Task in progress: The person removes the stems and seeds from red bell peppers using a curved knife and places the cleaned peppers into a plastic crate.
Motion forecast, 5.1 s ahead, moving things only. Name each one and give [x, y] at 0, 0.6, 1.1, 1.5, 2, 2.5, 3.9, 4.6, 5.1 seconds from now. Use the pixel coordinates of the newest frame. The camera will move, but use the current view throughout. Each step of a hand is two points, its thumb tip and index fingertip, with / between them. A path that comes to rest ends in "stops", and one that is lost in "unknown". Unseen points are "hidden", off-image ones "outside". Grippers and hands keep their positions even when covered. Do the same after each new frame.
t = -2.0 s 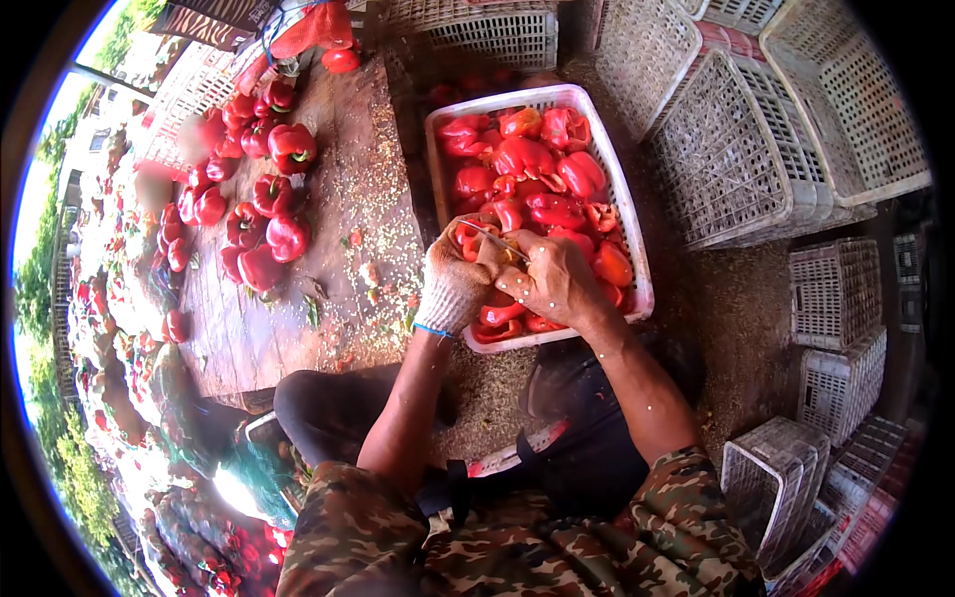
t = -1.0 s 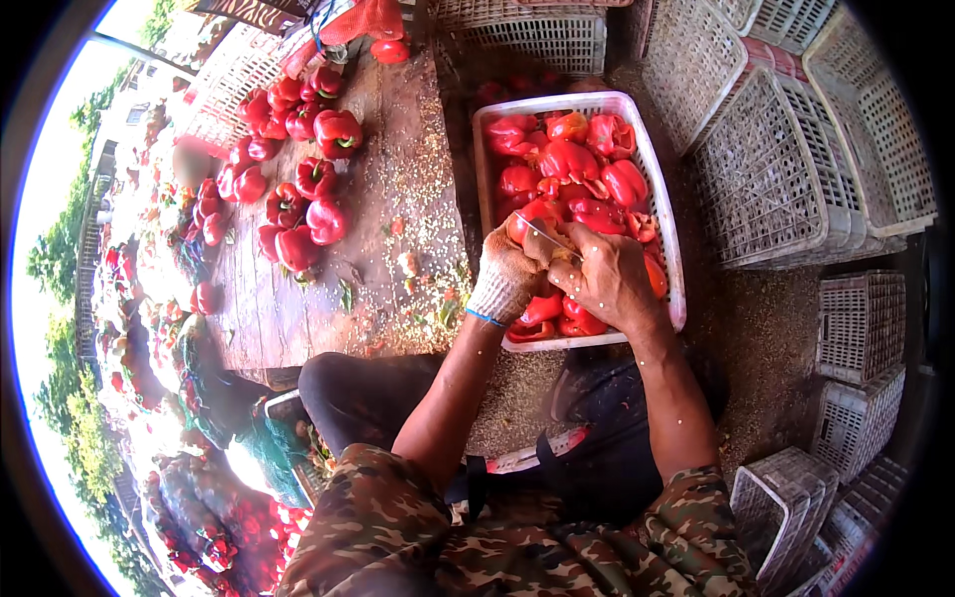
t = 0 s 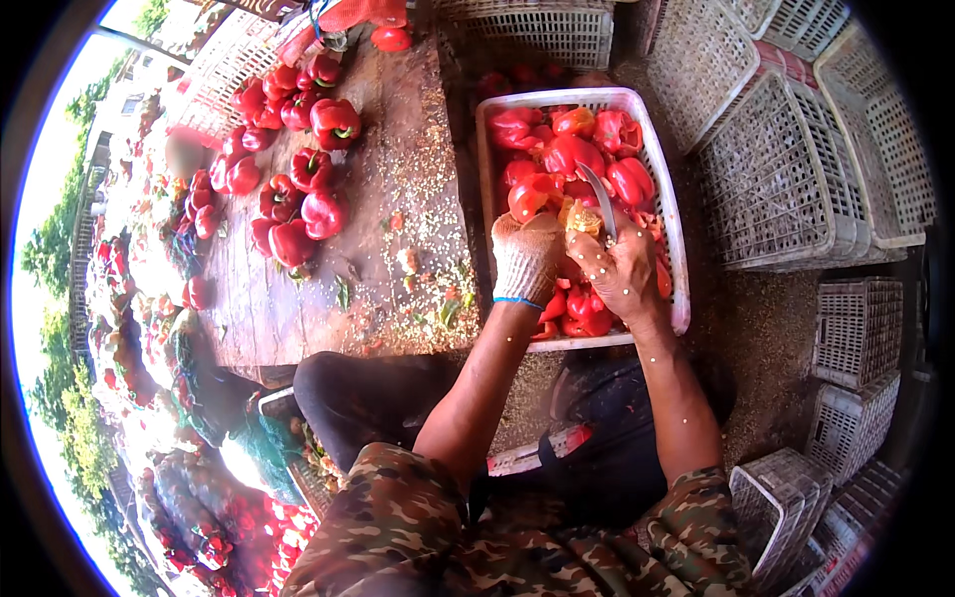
curved knife: [607, 221] [680, 230] [770, 222] [770, 206] [689, 199] [658, 195] [598, 231] [443, 250] [501, 247]
red bell pepper: [537, 201] [583, 189] hidden hidden hidden hidden hidden hidden hidden
pale pepper seed core: [582, 221] [662, 211] [736, 206] [733, 186] [650, 209] [528, 200] hidden hidden hidden
large red bell pepper: [291, 243] [291, 243] [291, 243] [291, 243] [291, 243] [291, 243] [311, 235] [388, 225] [399, 228]
left hand: [558, 234]/[554, 226] [588, 191]/[580, 176] [657, 250]/[667, 221] [646, 239]/[644, 196] [637, 194]/[636, 197] [500, 172]/[529, 180] [314, 228]/[301, 232] [425, 237]/[370, 210] [411, 232]/[389, 202]
right hand: [575, 236]/[580, 223] [656, 223]/[671, 215] [730, 207]/[727, 206] [722, 201]/[721, 189] [644, 227]/[643, 203] [632, 218]/[640, 222] [574, 238]/[589, 230] [429, 262]/[441, 281] [461, 274]/[468, 230]

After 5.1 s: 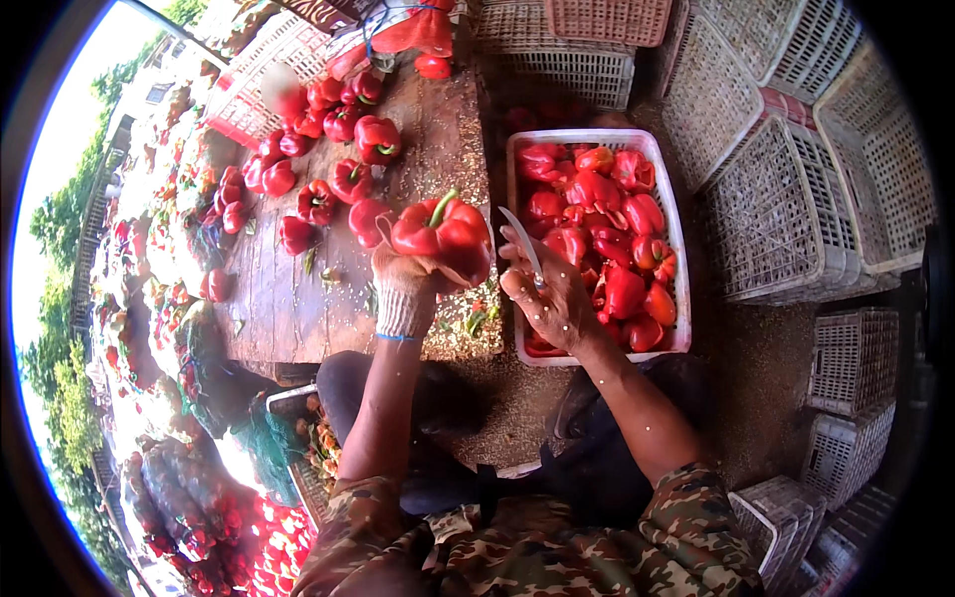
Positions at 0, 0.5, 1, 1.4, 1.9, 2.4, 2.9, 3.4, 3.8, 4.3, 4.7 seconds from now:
curved knife: [533, 263] [560, 257] [601, 248] [647, 261] [639, 317] [662, 303] [656, 303] [649, 304] [700, 294] [728, 292] [757, 294]
large red bell pepper: [443, 239] [510, 273] [517, 263] [511, 215] [469, 240] [549, 300] [571, 341] [599, 318] [605, 320] [628, 303] [622, 290]
pepper seed core with green stem: hidden hidden [517, 245] [507, 203] [469, 221] [556, 288] [594, 351] [623, 310] [678, 292] [706, 281] [728, 272]
left hand: [454, 244]/[433, 216] [507, 264]/[500, 250] [487, 238]/[506, 226] [496, 206]/[506, 194] [461, 217]/[466, 212] [522, 323]/[527, 312] [547, 336]/[552, 336] [569, 334]/[578, 324] [580, 338]/[586, 321] [638, 319]/[632, 299] [660, 332]/[663, 299]
right hand: [498, 282]/[505, 246] [519, 301]/[518, 261] [557, 265]/[558, 242] [600, 258]/[610, 234] [647, 342]/[644, 311] [637, 329]/[651, 292] [585, 369]/[587, 311] [617, 327]/[620, 300] [663, 289]/[668, 277] [693, 276]/[701, 265] [726, 272]/[727, 260]

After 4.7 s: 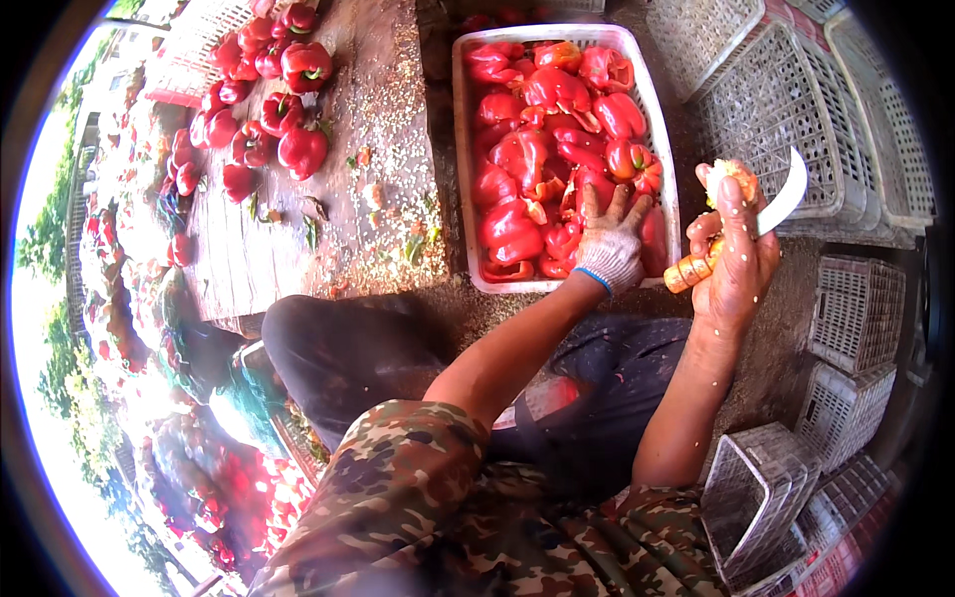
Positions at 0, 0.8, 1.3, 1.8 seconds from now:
curved knife: [768, 218] [432, 186] [437, 186] [445, 180]
pepper seed core with green stem: [730, 182] [356, 198] [250, 239] [250, 239]
left hand: [644, 254]/[648, 214] [372, 195]/[380, 189] [315, 148]/[298, 122] [282, 158]/[277, 147]
right hand: [727, 183]/[726, 168] [415, 228]/[410, 182] [420, 227]/[423, 193] [413, 203]/[423, 202]

